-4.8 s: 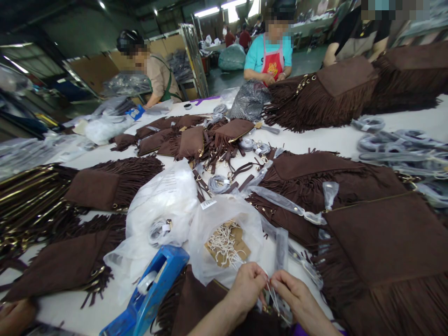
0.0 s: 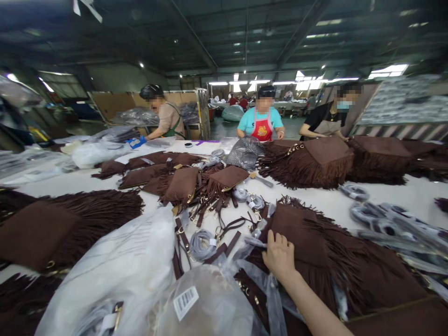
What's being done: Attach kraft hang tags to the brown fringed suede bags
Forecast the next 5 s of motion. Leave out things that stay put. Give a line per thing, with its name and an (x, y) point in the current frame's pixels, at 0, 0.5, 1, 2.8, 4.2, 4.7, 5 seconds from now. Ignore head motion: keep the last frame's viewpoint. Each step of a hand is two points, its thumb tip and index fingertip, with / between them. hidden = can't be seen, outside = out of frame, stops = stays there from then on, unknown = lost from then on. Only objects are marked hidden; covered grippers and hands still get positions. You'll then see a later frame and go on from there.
brown fringed suede bag: (301, 238) (315, 281) hidden outside outside outside outside
right hand: (268, 249)/(268, 236) (376, 274)/(352, 253) unknown

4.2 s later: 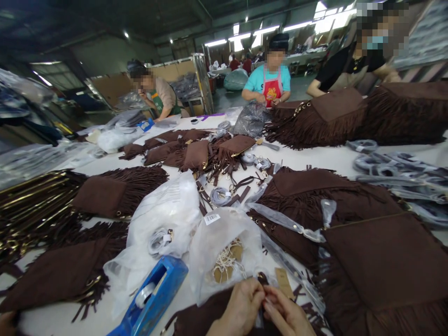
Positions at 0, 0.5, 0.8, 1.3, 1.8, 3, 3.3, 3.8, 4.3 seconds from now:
brown fringed suede bag: (227, 315) (233, 314) (233, 316) (235, 320) (236, 321) (235, 326) (236, 325) (236, 324) (235, 319)
white tag string: hidden (278, 298) (278, 297) (278, 294) (277, 290) stops
left hand: (261, 296)/(266, 304) (264, 283)/(266, 276) (262, 285)/(270, 278) (270, 295)/(274, 288) (275, 302)/(274, 291) stops
right hand: (266, 306)/(257, 294) (289, 300)/(287, 306) unknown

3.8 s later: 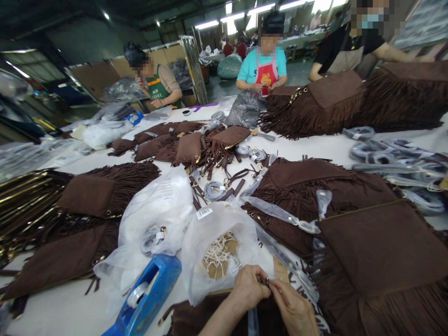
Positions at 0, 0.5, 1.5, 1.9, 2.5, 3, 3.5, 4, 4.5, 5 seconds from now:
left hand: (268, 294)/(269, 285) (268, 293)/(269, 285) (266, 286)/(268, 285) (267, 287)/(268, 286) (269, 290)/(269, 282) (272, 286)/(273, 288) (270, 286)/(273, 294) (267, 286)/(269, 284) stops
right hand: (274, 288)/(268, 284) (273, 281)/(270, 286) (278, 290)/(271, 283) (279, 290)/(274, 286) (281, 289)/(279, 296) (276, 288)/(276, 300) (281, 302)/(269, 280) (280, 288)/(275, 291) (276, 288)/(271, 289) (276, 289)/(270, 290)

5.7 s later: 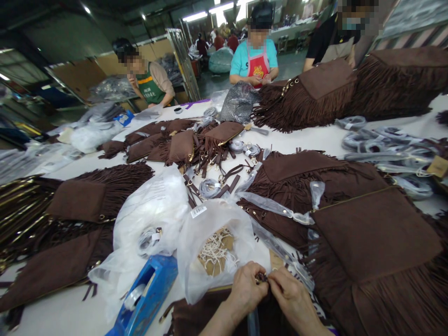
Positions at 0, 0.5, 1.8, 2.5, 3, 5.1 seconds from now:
brown fringed suede bag: (224, 314) (225, 313) (224, 310) (222, 310) (223, 314) outside
left hand: (263, 285)/(267, 278) (264, 287)/(268, 280) (264, 289)/(268, 284) (262, 293)/(267, 290) (262, 291)/(264, 291) (265, 314)/(270, 319)
right hand: (274, 278)/(268, 286) (271, 277)/(266, 287) (268, 277)/(269, 288) (268, 284)/(266, 296) (271, 291)/(273, 302) (280, 329)/(273, 318)

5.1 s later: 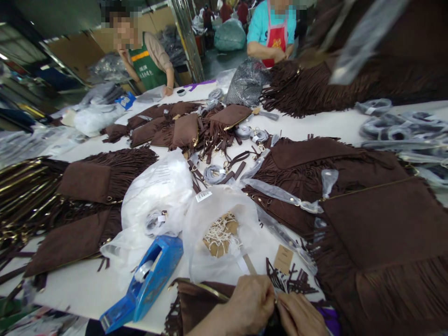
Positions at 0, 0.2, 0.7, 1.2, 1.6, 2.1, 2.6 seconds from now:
kraft hang tag: (283, 259) (283, 259) (288, 271) hidden hidden hidden hidden
white tag string: hidden hidden (269, 284) (267, 269) (270, 263) stops
left hand: (269, 293)/(273, 298) (269, 291)/(272, 298) (258, 272)/(259, 279) (259, 266)/(261, 271) (273, 269)/(271, 274) (268, 266)/(273, 273) (263, 259)/(265, 261)
right hand: (283, 308)/(276, 297) (283, 306)/(275, 295) (282, 296)/(276, 285) (269, 267)/(270, 277) (270, 254)/(269, 265) (271, 253)/(276, 268) (283, 264)/(275, 264)

